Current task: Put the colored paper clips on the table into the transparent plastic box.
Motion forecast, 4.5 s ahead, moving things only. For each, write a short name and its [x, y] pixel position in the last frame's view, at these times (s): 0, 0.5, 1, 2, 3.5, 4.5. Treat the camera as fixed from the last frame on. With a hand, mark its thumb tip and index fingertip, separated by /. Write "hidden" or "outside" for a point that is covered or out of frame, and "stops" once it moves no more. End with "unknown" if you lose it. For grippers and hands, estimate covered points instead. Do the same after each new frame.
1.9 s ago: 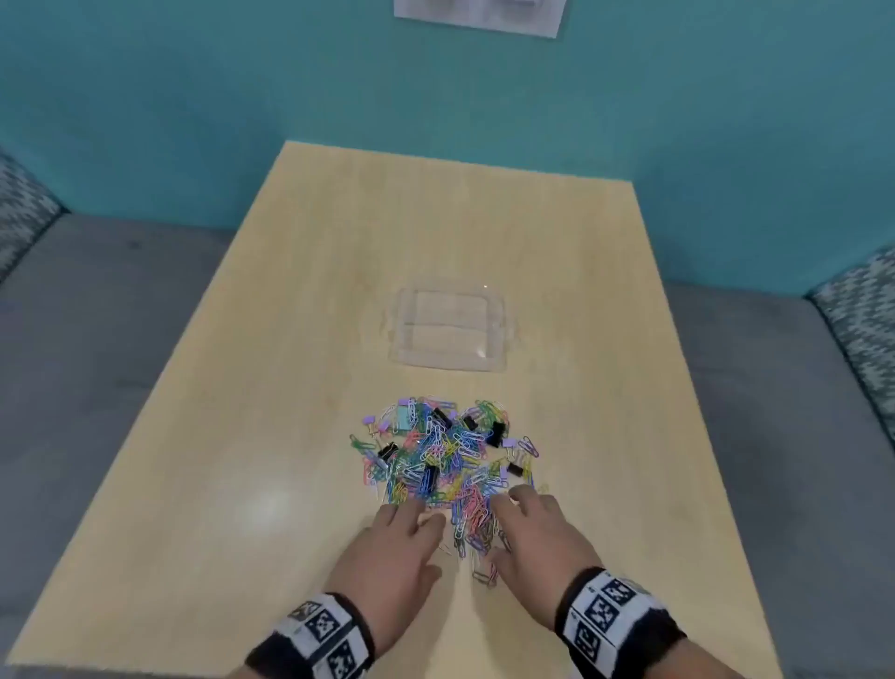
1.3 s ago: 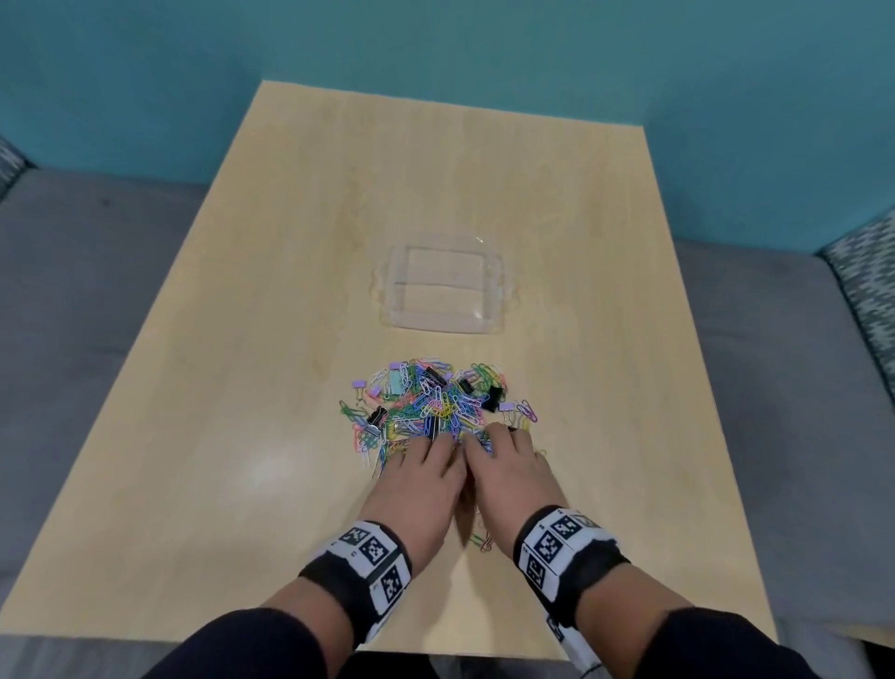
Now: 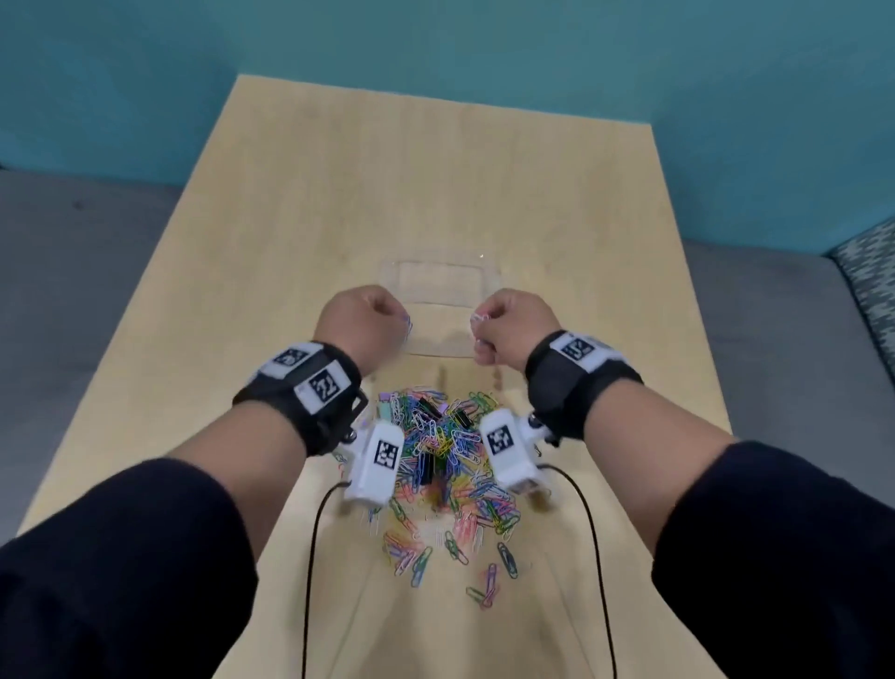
pile of colored paper clips: [445, 469] [445, 469] [438, 466] [444, 453] [439, 461] [441, 448]
left hand: [399, 329]/[407, 326] [381, 417]/[386, 410] [427, 590]/[435, 512] [416, 512]/[423, 520] [434, 590]/[424, 550] [404, 523]/[414, 520]
right hand: [480, 332]/[477, 327] [510, 401]/[504, 383] [468, 571]/[483, 489] [490, 503]/[485, 509] [484, 570]/[477, 525] [496, 516]/[480, 510]

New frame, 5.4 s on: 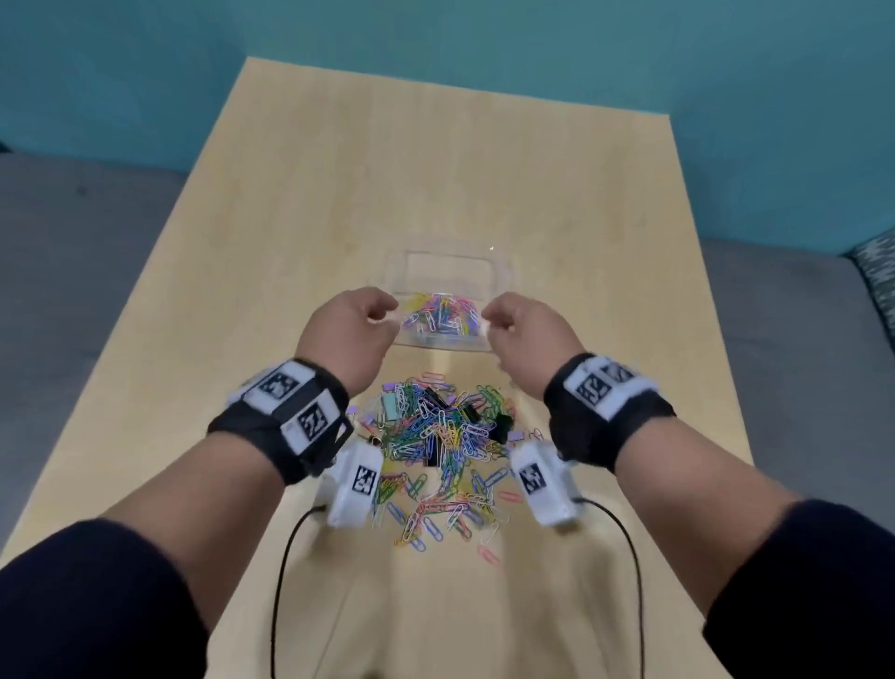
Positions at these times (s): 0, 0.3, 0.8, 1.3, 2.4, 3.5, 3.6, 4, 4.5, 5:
pile of colored paper clips: [442, 445] [428, 444] [438, 463] [440, 439] [446, 455] [442, 465] [442, 465] [443, 455] stops
left hand: [393, 322]/[399, 309] [394, 444]/[402, 431] [401, 582]/[408, 550] [436, 539]/[443, 480] [405, 521]/[420, 522] [386, 514]/[382, 508] [380, 568]/[376, 544] [439, 557]/[447, 504] [406, 535]/[416, 524] [387, 523]/[405, 526]
right hand: [494, 330]/[479, 319] [450, 466]/[445, 389] [489, 540]/[484, 490] [472, 514]/[472, 457] [498, 501]/[495, 503] [534, 510]/[528, 491] [533, 565]/[530, 524] [462, 541]/[478, 475] [498, 534]/[486, 523] [503, 509]/[504, 516]

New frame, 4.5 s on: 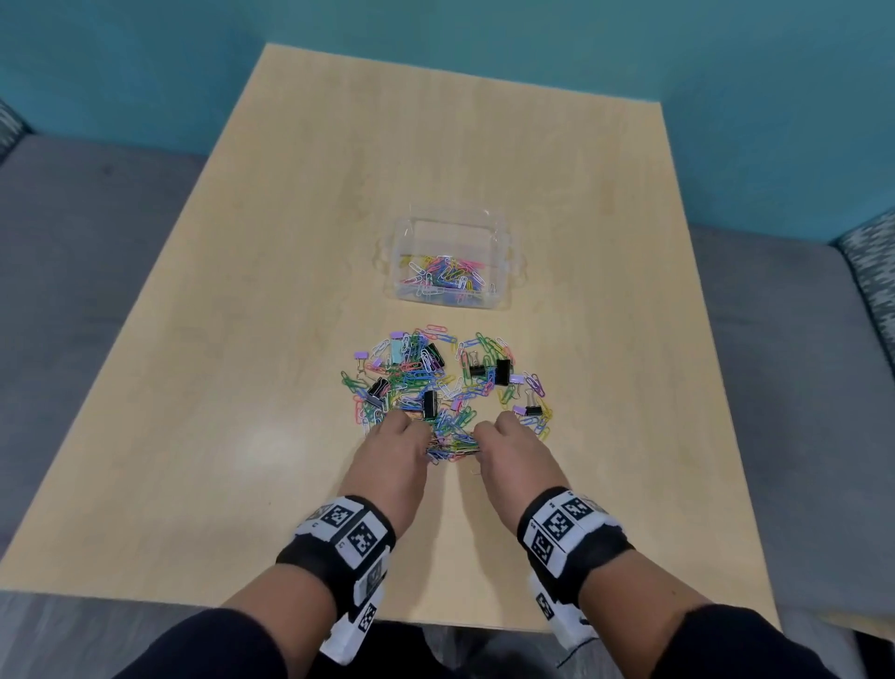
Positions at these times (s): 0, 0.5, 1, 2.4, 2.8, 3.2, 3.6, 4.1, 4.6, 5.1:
left hand: [412, 464]/[420, 454] [395, 451]/[411, 452] [408, 297]/[417, 289] [394, 523]/[400, 494] [404, 538]/[414, 487] [423, 515]/[421, 464] [423, 486]/[414, 449] [396, 524]/[393, 464] [411, 486]/[416, 471] [425, 447]/[421, 447]
right hand: [495, 464]/[484, 453] [500, 441]/[501, 447] [505, 311]/[504, 313] [536, 469]/[552, 419] [509, 487]/[524, 440] [466, 483]/[478, 428] [464, 474]/[466, 425] [512, 504]/[512, 443] [475, 474]/[465, 456] [478, 456]/[474, 456]

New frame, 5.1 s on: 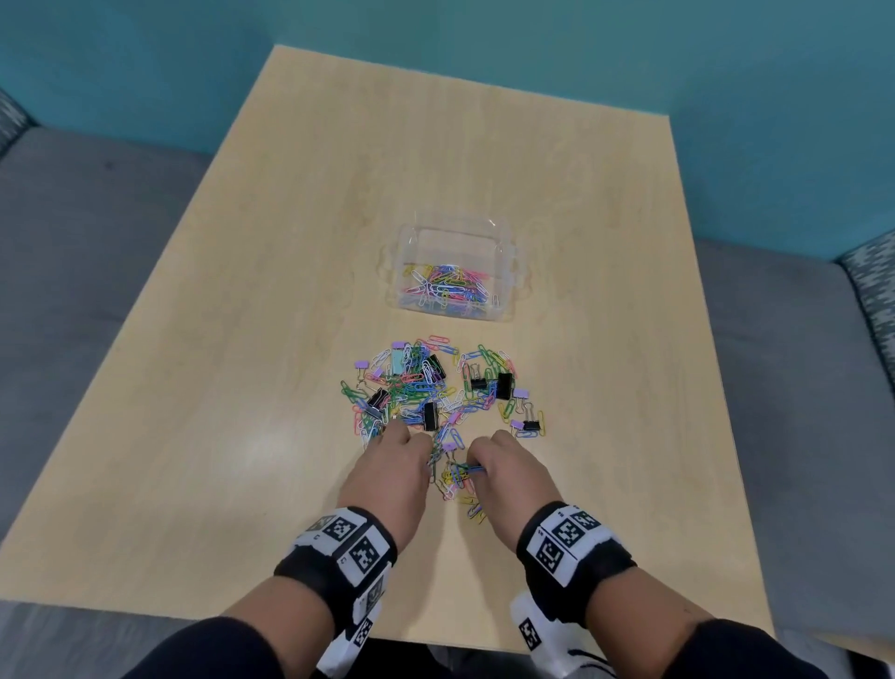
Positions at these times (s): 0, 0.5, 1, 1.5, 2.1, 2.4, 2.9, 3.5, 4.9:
small bunch of colored paper clips: hidden [400, 444] [429, 253] hidden hidden hidden hidden hidden hidden
small bunch of colored paper clips: [471, 466] [495, 446] [481, 252] hidden hidden hidden hidden hidden hidden
left hand: [424, 461]/[420, 461] [408, 452]/[408, 455] [432, 261]/[436, 265] [378, 471]/[384, 451] [426, 480]/[417, 463] [421, 470]/[419, 467] [404, 461]/[404, 469] [404, 363]/[401, 362] [425, 503]/[419, 455]
right hand: [477, 471]/[473, 471] [499, 457]/[494, 456] [488, 267]/[485, 261] [515, 462]/[507, 435] [448, 492]/[457, 460] [469, 482]/[456, 467] [484, 469]/[485, 473] [503, 379]/[506, 371] [471, 507]/[470, 454]

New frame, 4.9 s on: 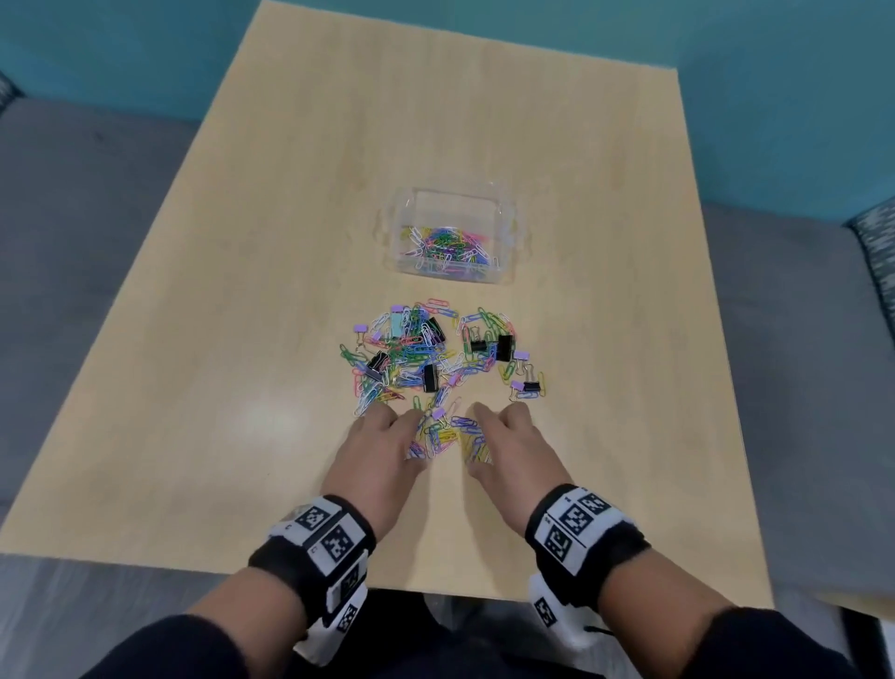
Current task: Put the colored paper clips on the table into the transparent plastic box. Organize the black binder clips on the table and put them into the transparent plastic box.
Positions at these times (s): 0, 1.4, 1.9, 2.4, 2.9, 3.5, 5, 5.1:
small black binder clip: [531, 386] [531, 386] [531, 386] [533, 386] [557, 381] [566, 380] stops
left hand: [426, 462]/[420, 416] [410, 311]/[406, 315] [385, 260]/[385, 245] [399, 471]/[411, 445] [389, 495]/[399, 466] stops
right hand: [471, 466]/[470, 415] [504, 329]/[508, 327] [529, 278]/[518, 270] [556, 389]/[541, 377] [587, 423]/[568, 383] [573, 455]/[560, 425] [546, 404]/[516, 370] [542, 389]/[511, 358]

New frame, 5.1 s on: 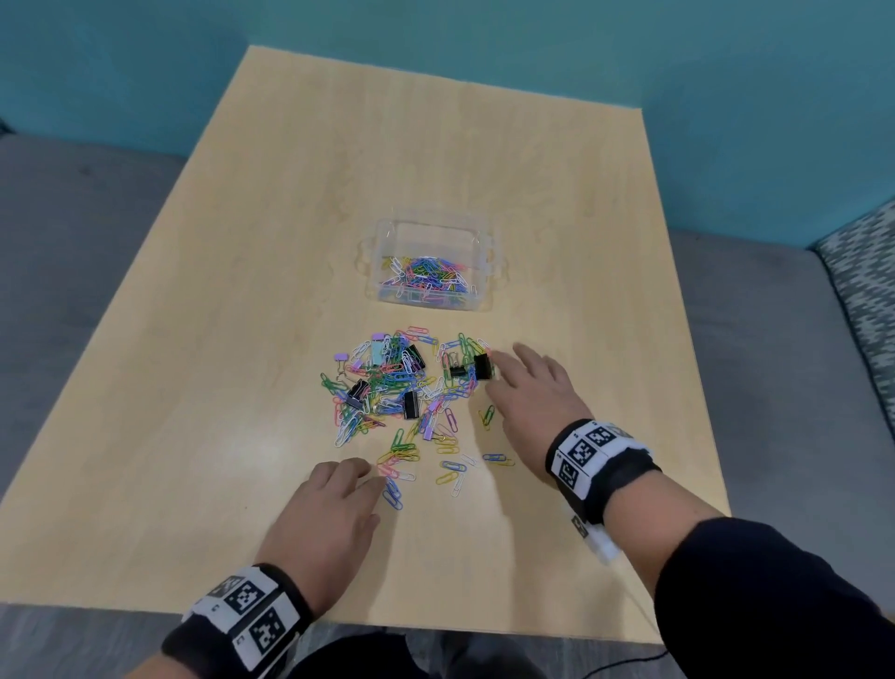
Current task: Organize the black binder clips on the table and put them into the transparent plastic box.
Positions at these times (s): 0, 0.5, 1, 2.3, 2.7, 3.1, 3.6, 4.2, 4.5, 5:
large black binder clip: [482, 367] [485, 374] [539, 364] stops
left hand: [367, 522]/[375, 497] [365, 521]/[376, 495] [363, 520]/[376, 493] [358, 535]/[374, 496] [361, 528]/[374, 494] [394, 513]/[399, 467] [402, 495]/[396, 457] [401, 496]/[402, 458] [395, 499]/[408, 456] [379, 490]/[397, 442]
right hand: [520, 413]/[490, 383] [505, 385]/[494, 370] [549, 377]/[546, 354] [492, 388]/[462, 341] [488, 450]/[468, 396] [474, 488]/[457, 438] [477, 486]/[461, 435] [477, 508]/[446, 457] [474, 490]/[450, 433] [464, 490]/[442, 436]

